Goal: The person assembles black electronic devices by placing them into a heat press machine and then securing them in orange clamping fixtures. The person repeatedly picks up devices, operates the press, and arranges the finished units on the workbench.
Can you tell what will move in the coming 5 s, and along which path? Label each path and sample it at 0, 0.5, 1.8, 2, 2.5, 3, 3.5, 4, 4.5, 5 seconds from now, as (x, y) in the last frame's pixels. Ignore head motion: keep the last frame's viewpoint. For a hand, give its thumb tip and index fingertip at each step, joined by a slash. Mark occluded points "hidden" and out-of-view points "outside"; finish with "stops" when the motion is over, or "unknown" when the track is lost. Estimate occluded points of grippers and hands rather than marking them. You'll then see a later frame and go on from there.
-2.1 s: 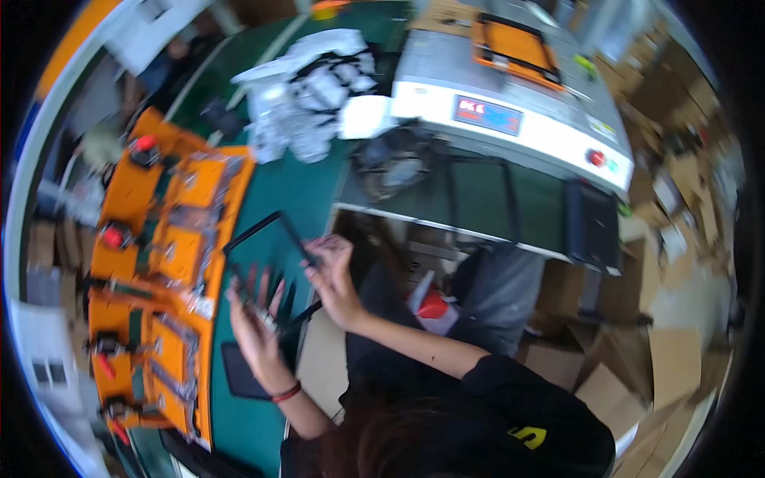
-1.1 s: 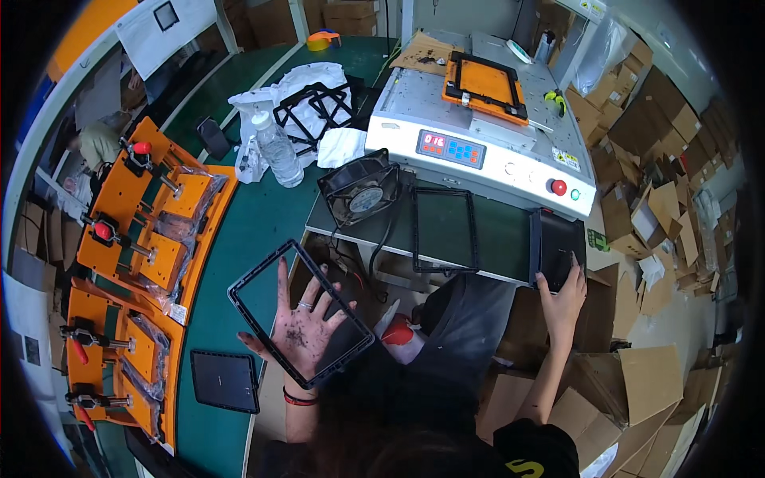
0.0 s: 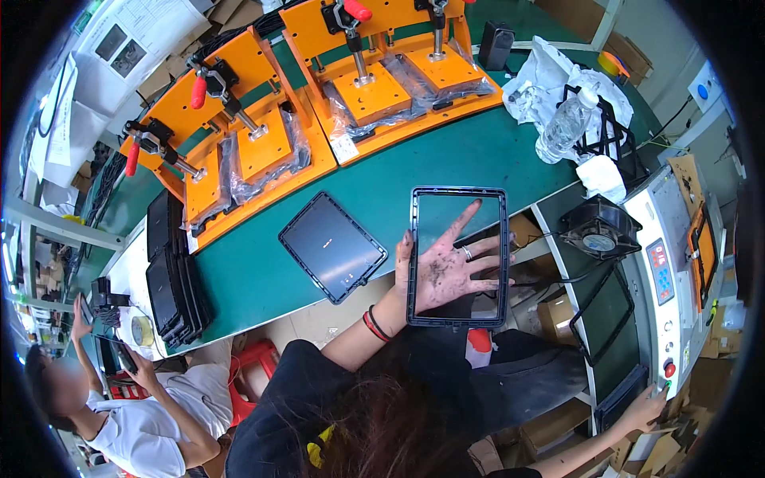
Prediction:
black plastic tablet frame: (458, 257) (464, 228) (501, 277) (513, 283) (526, 289) (530, 290) (523, 285) (478, 258) (267, 275) (299, 213)
black tablet back panel: (622, 397) (622, 397) (624, 402) (625, 414) (542, 309) (534, 293) (525, 286) (478, 258) (270, 275) (296, 214)
left hand: (398, 226)/(483, 204) (412, 197)/(473, 175) (466, 271)/(515, 223) (481, 274)/(526, 228) (476, 276)/(536, 249) (490, 280)/(553, 251) (482, 264)/(539, 250) (445, 244)/(446, 215) (233, 294)/(233, 269) (255, 224)/(261, 204)
right hand: (655, 382)/(669, 384) (614, 339)/(631, 323) (593, 415)/(619, 419) (594, 432)/(619, 436) (496, 364)/(550, 331) (488, 350)/(540, 317) (504, 340)/(543, 310) (504, 278)/(506, 254) (336, 316)/(345, 241) (355, 279)/(330, 254)

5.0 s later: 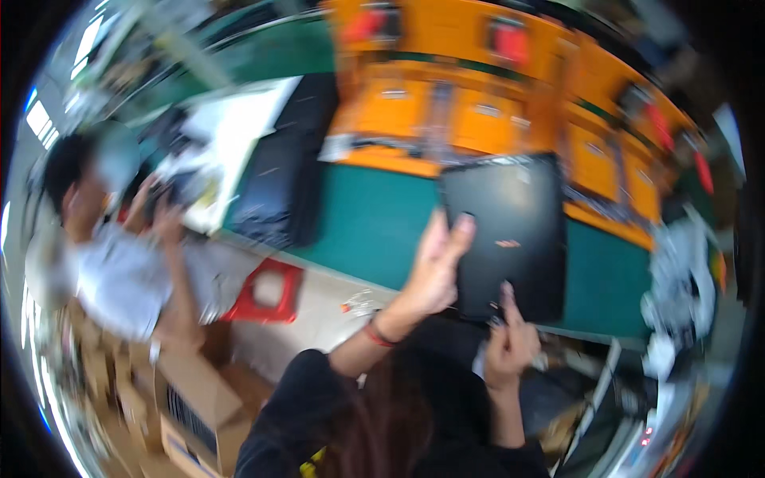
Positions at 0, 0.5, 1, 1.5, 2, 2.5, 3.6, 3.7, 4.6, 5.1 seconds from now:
black plastic tablet frame: (504, 238) (659, 299) (651, 288) (650, 289) (598, 320) (594, 326) (592, 362) (597, 367) (630, 380) (657, 354)
black tablet back panel: (504, 238) (659, 299) (651, 288) (650, 289) (598, 320) (594, 326) (592, 362) (597, 367) (630, 380) (657, 354)
assembled black tablet back cover: hidden hidden hidden hidden hidden hidden (645, 217) (646, 227) (596, 308) (554, 309)
clear plastic bag: (620, 187) (620, 187) (620, 187) (638, 200) (636, 186) (640, 189) (641, 194) (642, 203) (607, 237) (607, 237)
left hand: (465, 218)/(467, 194) (683, 233)/(708, 197) unknown
right hand: (499, 321)/(501, 291) (619, 341)/(631, 323) (620, 316)/(623, 301) (625, 302)/(626, 289) (588, 333)/(592, 318) (581, 347)/(582, 332) (574, 383)/(576, 367) (577, 389)/(579, 372) (583, 409)/(592, 394) (618, 369)/(627, 352)

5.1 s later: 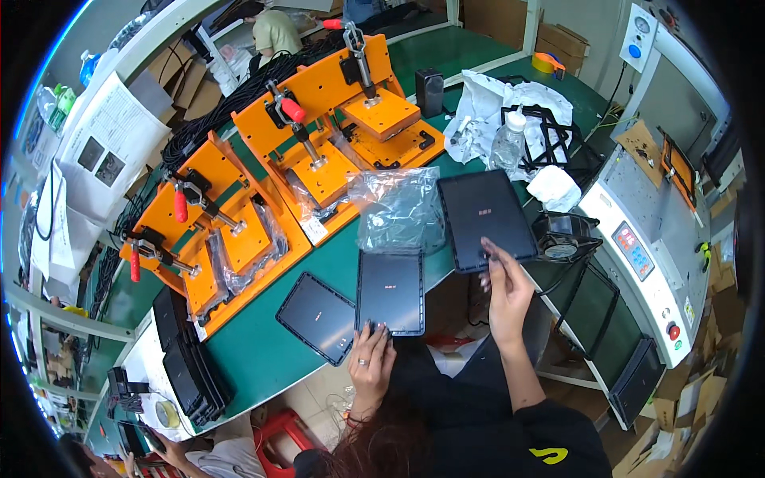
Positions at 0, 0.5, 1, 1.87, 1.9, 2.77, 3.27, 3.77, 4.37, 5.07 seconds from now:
black plastic tablet frame: (486, 220) (407, 152) (385, 145) (361, 139) (361, 139) (361, 139) (361, 139) (361, 139) hidden hidden
black tablet back panel: (486, 220) (407, 152) (385, 145) (361, 139) (361, 139) (361, 139) (361, 139) (361, 139) hidden hidden
clear plastic bag: (398, 209) (398, 209) (398, 209) (385, 189) (394, 194) (404, 149) (397, 152) (394, 143) stops
red-handled toggle clamp: (349, 38) (349, 38) (349, 38) (349, 38) (349, 38) (349, 38) (349, 38) (370, 29) (394, 49) (407, 39)
left hand: (388, 342)/(386, 331) (410, 333)/(407, 322) (339, 247)/(296, 235) (305, 220)/(322, 205) (317, 215)/(340, 207) (391, 155)/(354, 128) (381, 146)/(347, 129) (400, 222)/(397, 181) (275, 353)/(261, 345) (287, 344)/(280, 342)
right hand: (493, 261)/(487, 243) (421, 167)/(412, 160) (407, 148)/(405, 150) (452, 196)/(432, 187) (464, 203)/(438, 196) (432, 116)/(431, 111) (426, 132)/(429, 126) outside (394, 33)/(402, 21) (411, 34)/(418, 28)

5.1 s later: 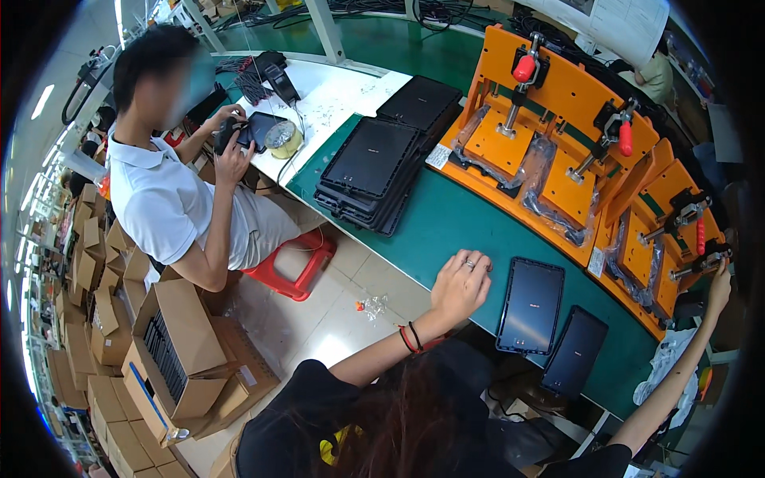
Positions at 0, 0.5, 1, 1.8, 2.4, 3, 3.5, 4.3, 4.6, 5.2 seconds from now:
left hand: (484, 274)/(486, 267) (488, 275)/(490, 270) (515, 310)/(522, 310) outside outside outside outside outside outside outside
right hand: (721, 262)/(724, 263) (723, 277)/(725, 278) (626, 361)/(634, 344) outside outside outside outside outside outside outside

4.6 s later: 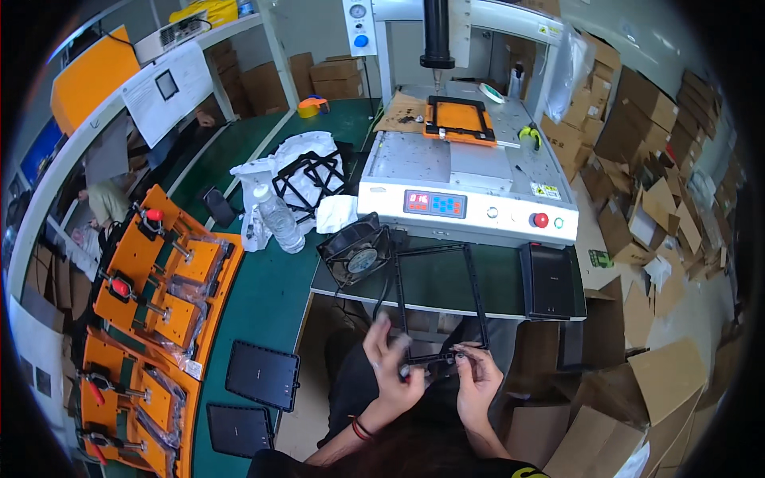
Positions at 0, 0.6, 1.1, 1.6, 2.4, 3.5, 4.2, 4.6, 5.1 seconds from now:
black plastic tablet frame: (459, 118) (459, 118) (454, 131) (293, 264) (338, 300) (466, 336) (434, 370) (419, 349) (417, 322)
black plastic tablet frame: (441, 305) (504, 289) (535, 276) (457, 129) (460, 132) (454, 118) stops
black tablet back panel: (549, 281) (549, 281) (549, 281) (549, 281) (549, 281) (549, 281) (549, 281) (549, 285) (513, 286)
left hand: (420, 358)/(405, 329) (465, 267)/(464, 234) (492, 128)/(435, 92) (313, 304)/(276, 268) (343, 320)/(314, 291) (463, 392)/(434, 322) (400, 353)/(485, 359) (381, 333)/(468, 329) (387, 329)/(437, 295)
right hand: (457, 357)/(457, 348) (480, 353)/(479, 343) (510, 333)/(510, 321) (453, 149)/(449, 150) (456, 144)/(464, 136) (520, 341)/(503, 244) (529, 290)/(553, 272) (537, 317)/(565, 297) (545, 333)/(523, 296)

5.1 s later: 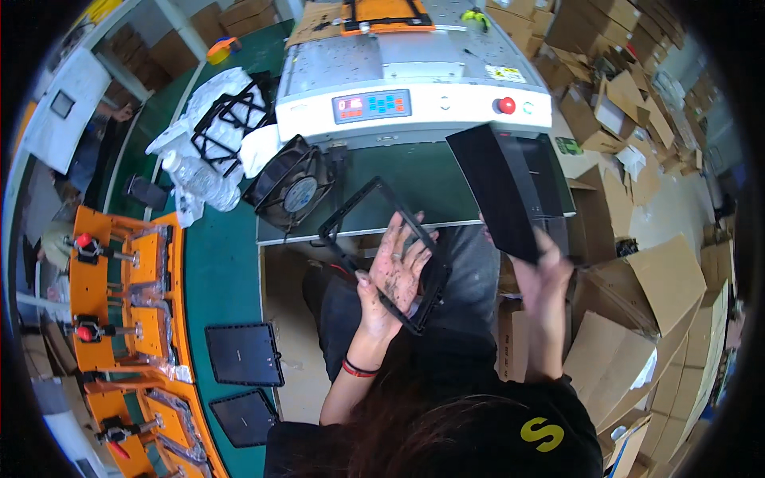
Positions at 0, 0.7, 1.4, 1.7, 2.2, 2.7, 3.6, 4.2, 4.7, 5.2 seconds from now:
black plastic tablet frame: (385, 255) (373, 258) (355, 268) (274, 323) (210, 353) (197, 297) (222, 474) (213, 469) stops
black tablet back panel: (495, 191) (375, 258) (338, 276) (245, 349) (192, 378) (180, 325) outside (211, 472) stops
left hand: (348, 275)/(404, 214) (338, 304)/(389, 211) (319, 320)/(377, 222) (250, 356)/(274, 285) (188, 396)/(196, 338) outside unknown
right hand: (546, 249)/(509, 201) (411, 322)/(415, 262) (394, 320)/(380, 274) (329, 347)/(291, 309) (264, 342)/(248, 337) (251, 302)/(238, 295) (246, 477)/(241, 476) outside/(217, 476) (212, 475)/(220, 477) (211, 473)/(218, 475)

